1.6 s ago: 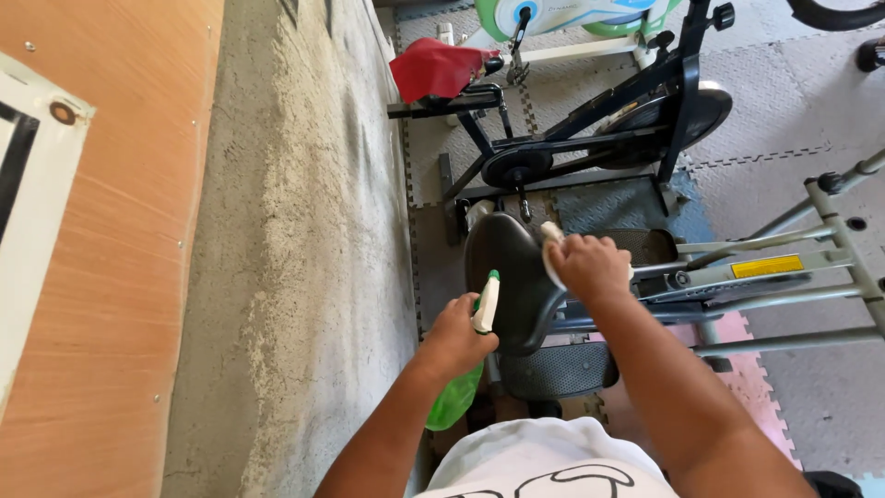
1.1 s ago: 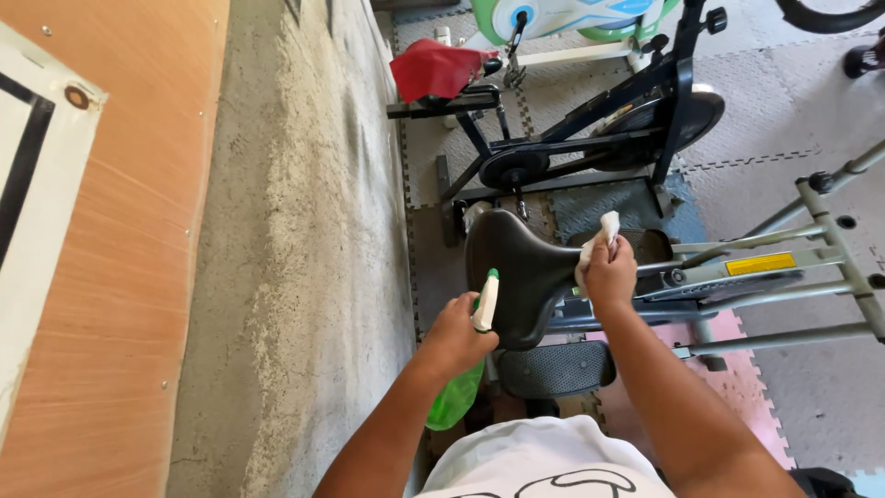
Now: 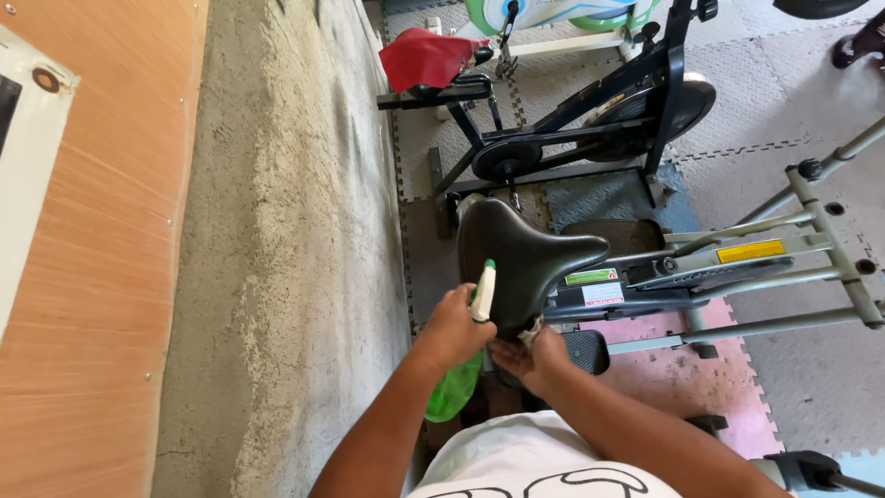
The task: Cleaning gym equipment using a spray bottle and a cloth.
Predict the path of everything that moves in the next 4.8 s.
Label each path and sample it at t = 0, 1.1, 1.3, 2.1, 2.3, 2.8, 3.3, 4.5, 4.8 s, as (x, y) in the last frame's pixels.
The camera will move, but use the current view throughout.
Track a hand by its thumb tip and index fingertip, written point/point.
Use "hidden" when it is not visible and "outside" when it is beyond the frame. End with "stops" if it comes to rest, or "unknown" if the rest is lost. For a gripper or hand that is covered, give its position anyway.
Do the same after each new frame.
green spray bottle with white trigger: (462, 356) (445, 357) (452, 360) (466, 355) (466, 353) (466, 356) (458, 365) (479, 363) (501, 374)
beige cleaning cloth: (530, 333) (487, 238) (491, 233) (534, 249) (535, 251) (536, 248) (536, 246) (576, 316) (594, 358)
left hand: (490, 325)/(471, 283) (471, 326)/(454, 288) (479, 329)/(463, 291) (497, 327)/(484, 290) (495, 324)/(483, 292) (494, 327)/(478, 312) (484, 328)/(470, 316) (517, 342)/(510, 305) (545, 368)/(545, 331)
right hand: (532, 320)/(511, 323) (474, 282)/(468, 257) (479, 251)/(476, 227) (523, 273)/(522, 243) (529, 267)/(532, 238) (529, 263)/(532, 235) (527, 259)/(530, 230) (608, 292)/(589, 296) (631, 347)/(600, 335)

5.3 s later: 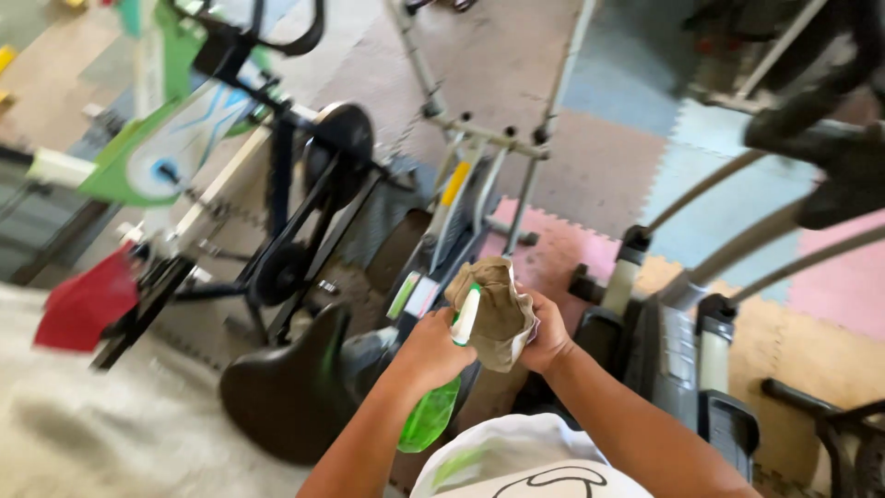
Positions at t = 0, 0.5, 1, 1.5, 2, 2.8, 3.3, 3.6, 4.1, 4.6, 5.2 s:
green spray bottle with white trigger: (441, 382) (537, 351) (653, 330) (640, 295) (603, 236) (676, 138) (778, 79) (747, 116) (720, 123) (738, 137) (737, 143)
beige cleaning cloth: (495, 311) (608, 282) (759, 277) (735, 252) (693, 200) (871, 44) outside outside outside (855, 12) (847, 29)
left hand: (472, 351)/(458, 322) (576, 332)/(572, 298) (704, 310)/(699, 282) (693, 277)/(688, 238) (654, 215)/(661, 186) (746, 107)/(755, 60) (876, 21)/outside (828, 68)/(810, 25) (783, 86)/(775, 46) (804, 102)/(800, 64) (802, 107)/(800, 70)
right hand: (517, 288)/(490, 286) (645, 274)/(613, 261) (811, 275)/(773, 249) (780, 250)/(742, 228) (732, 203)/(703, 185) outside outside outside outside (811, 29)/outside (805, 45)/(853, 12)

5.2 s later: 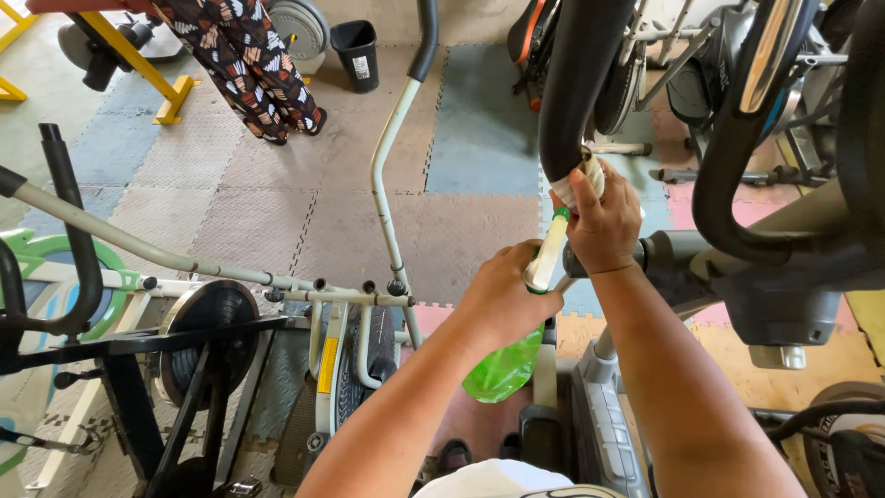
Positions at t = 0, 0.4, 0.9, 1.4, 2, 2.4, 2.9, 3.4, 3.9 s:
green spray bottle with white trigger: (513, 338) (510, 331) (505, 340) (502, 342) (488, 334) (484, 335) (484, 321) (494, 329) (527, 338)
beige cleaning cloth: (581, 180) (577, 183) (599, 189) (576, 316) (760, 12) (659, 33) (578, 51) (568, 177) (613, 198)
left hand: (554, 295)/(546, 244) (563, 287)/(542, 237) (557, 292)/(542, 242) (549, 291)/(539, 246) (531, 280)/(519, 224) (530, 284)/(515, 230) (519, 272)/(504, 223) (534, 283)/(521, 234) (571, 291)/(561, 249)
right hand: (557, 193)/(576, 172) (570, 200)/(586, 168) (585, 218)/(610, 178) (580, 311)/(605, 286) outside outside (541, 85)/(660, 25) (542, 194)/(594, 149) (591, 222)/(626, 189)

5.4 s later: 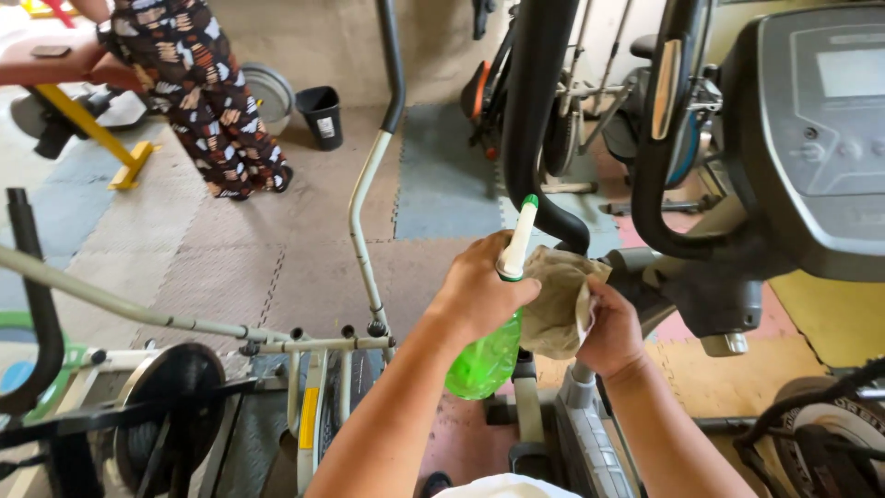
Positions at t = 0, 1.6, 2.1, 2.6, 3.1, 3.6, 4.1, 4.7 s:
green spray bottle with white trigger: (491, 329) (441, 285) (433, 295) (449, 308) (455, 311) (467, 302) (504, 319) (521, 334)
beige cleaning cloth: (560, 299) hidden (546, 103) outside (507, 67) (502, 134) (539, 198) (557, 200)
left hand: (531, 281)/(519, 236) (478, 229)/(453, 176) (470, 236)/(448, 181) (491, 258)/(472, 202) (486, 259)/(456, 210) (491, 246)/(465, 199) (531, 271)/(517, 227) (555, 287)/(541, 251)
right hand: (595, 283)/(576, 281) outside (479, 152)/(497, 119) (493, 63)/(506, 23) unknown

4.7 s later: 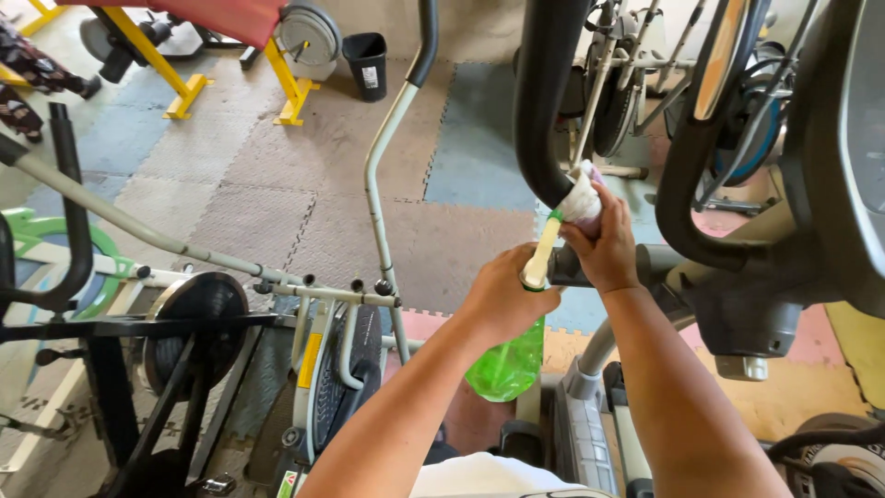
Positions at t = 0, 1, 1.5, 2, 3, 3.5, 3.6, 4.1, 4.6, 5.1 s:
green spray bottle with white trigger: (512, 336) (483, 333) (478, 312) (450, 276) (477, 298) (494, 305) (494, 307) (498, 310) (491, 320) (508, 317)
beige cleaning cloth: (582, 198) (570, 292) (537, 291) (529, 215) (575, 275) (600, 242) (605, 242) (624, 235) (615, 223) (598, 245)
left hand: (555, 293)/(549, 252) (527, 318)/(524, 300) (518, 299)/(521, 273) (489, 257)/(495, 237) (521, 284)/(518, 264) (536, 290)/(534, 272) (537, 291)/(535, 273) (537, 295)/(542, 276) (530, 302)/(534, 277) (551, 303)/(556, 277)
right hand: (559, 231)/(595, 187) (606, 291)/(590, 280) (564, 276)/(546, 270) (524, 243)/(523, 222) (571, 305)/(556, 279) (603, 273)/(619, 242) (590, 271)/(595, 239) (592, 251)/(587, 236) (581, 237)/(583, 226) (580, 284)/(588, 250)

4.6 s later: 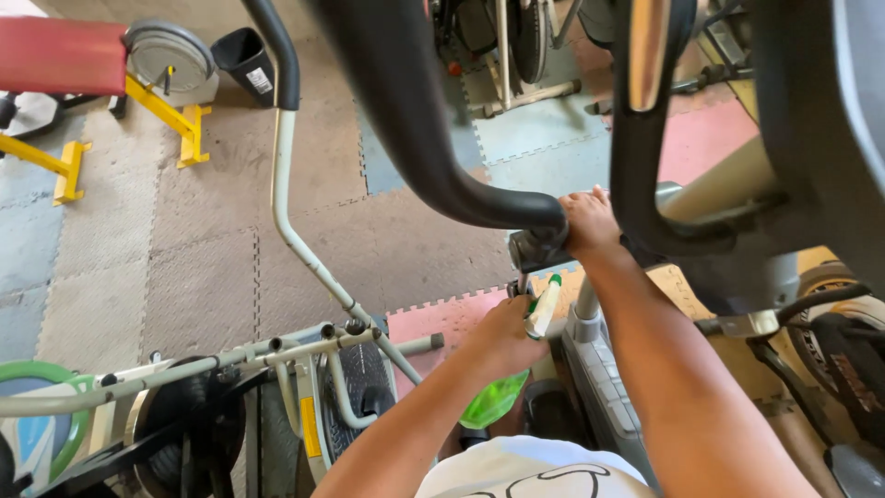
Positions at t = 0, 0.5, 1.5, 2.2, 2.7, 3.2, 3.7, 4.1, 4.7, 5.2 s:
green spray bottle with white trigger: (506, 373) (524, 366) (545, 347) (518, 317) (523, 301) (534, 302) (515, 303) (507, 309) (517, 297) (519, 299)
beige cleaning cloth: (592, 195) (586, 232) (612, 260) (617, 171) (625, 35) (657, 214) (626, 18) outside outside (629, 160)
left hand: (542, 341)/(533, 303) (566, 337)/(558, 298) (600, 324)/(590, 294) (568, 276)/(557, 208) (570, 258)/(565, 192) (582, 257)/(570, 177) (557, 254)/(538, 173) (553, 267)/(537, 193) (559, 257)/(536, 175) (565, 258)/(552, 179)
right hand: (561, 221)/(558, 208) (580, 279)/(576, 242) (636, 278)/(623, 264) outside (602, 129)/(591, 75) (616, 264)/(611, 222) (581, 114)/(593, 35) outside outside (632, 199)/(671, 156)

